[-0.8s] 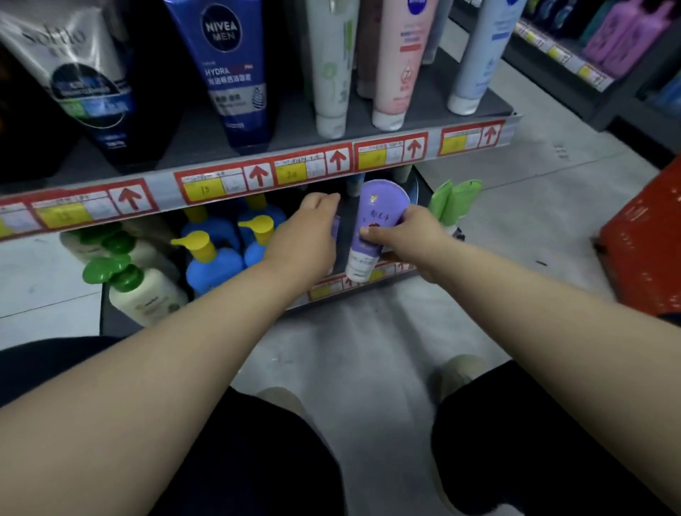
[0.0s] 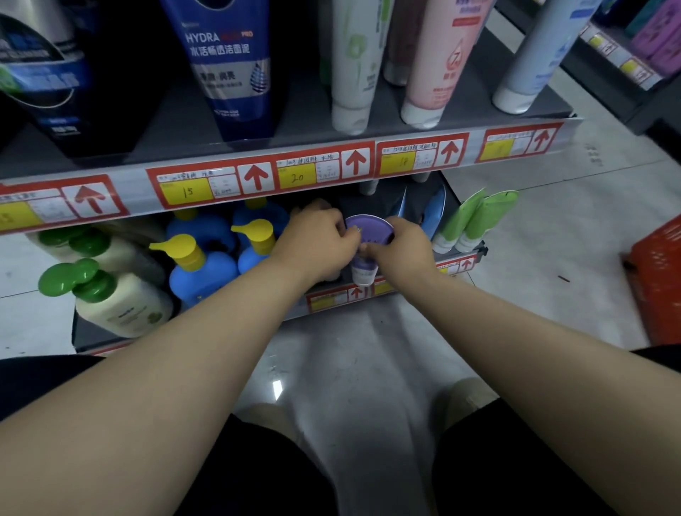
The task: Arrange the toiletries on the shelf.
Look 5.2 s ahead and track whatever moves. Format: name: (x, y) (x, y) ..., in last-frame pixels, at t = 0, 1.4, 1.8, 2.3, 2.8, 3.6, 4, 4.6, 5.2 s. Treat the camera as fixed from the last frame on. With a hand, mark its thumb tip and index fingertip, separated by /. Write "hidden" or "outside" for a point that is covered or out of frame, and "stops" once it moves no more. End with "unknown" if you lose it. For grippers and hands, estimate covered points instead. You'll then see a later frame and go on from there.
purple tube with white cap: (367, 247) (345, 246) (350, 247) (349, 246) (348, 246) hidden hidden hidden hidden
purple tube with white cap: hidden (323, 260) (324, 259) (325, 258) (324, 266) (308, 241) stops
small blue tube with white cap: (401, 206) (401, 206) (401, 206) (401, 206) (401, 206) (404, 227) (401, 229) (398, 237) (396, 234)
small blue tube with white cap: (433, 213) (433, 213) (433, 213) (433, 213) (433, 213) (436, 232) (448, 230) (442, 231) (442, 233)
left hand: (350, 227)/(338, 239) (324, 229)/(323, 223) (328, 227)/(335, 219) (329, 222)/(336, 216) (337, 229)/(338, 219) (406, 202)/(404, 196) (395, 205)/(413, 192) (407, 210)/(408, 208) (392, 213)/(401, 198)
right hand: (361, 244)/(371, 232) (376, 226)/(362, 204) (386, 227)/(376, 225) (385, 221)/(374, 220) (386, 223)/(373, 216) (439, 207)/(436, 195) (454, 201)/(437, 190) (438, 206)/(429, 196) (438, 196)/(426, 194)

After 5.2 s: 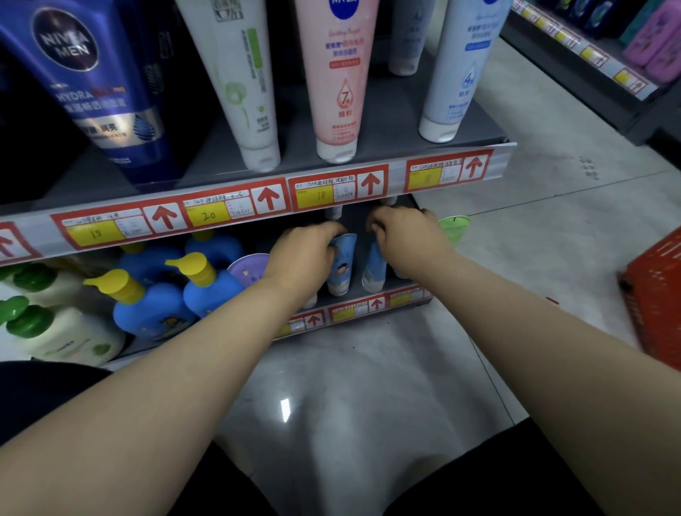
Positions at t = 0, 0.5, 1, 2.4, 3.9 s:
small blue tube with white cap: (342, 263) (340, 264) (348, 273) (333, 249) (333, 249)
small blue tube with white cap: (375, 264) (368, 260) (374, 249) (374, 249) hidden
green tube with white cap: (406, 249) (406, 249) (406, 249) (434, 241) (426, 249)
green tube with white cap: (453, 229) (453, 229) hidden (439, 245) (435, 244)
left hand: (331, 243)/(344, 227) (331, 243)/(338, 233) (351, 237)/(366, 210) (423, 243)/(437, 212) (412, 239)/(428, 215)
right hand: (379, 224)/(370, 222) (377, 229)/(376, 223) (405, 226)/(400, 200) (471, 223)/(460, 216) (465, 225)/(482, 198)

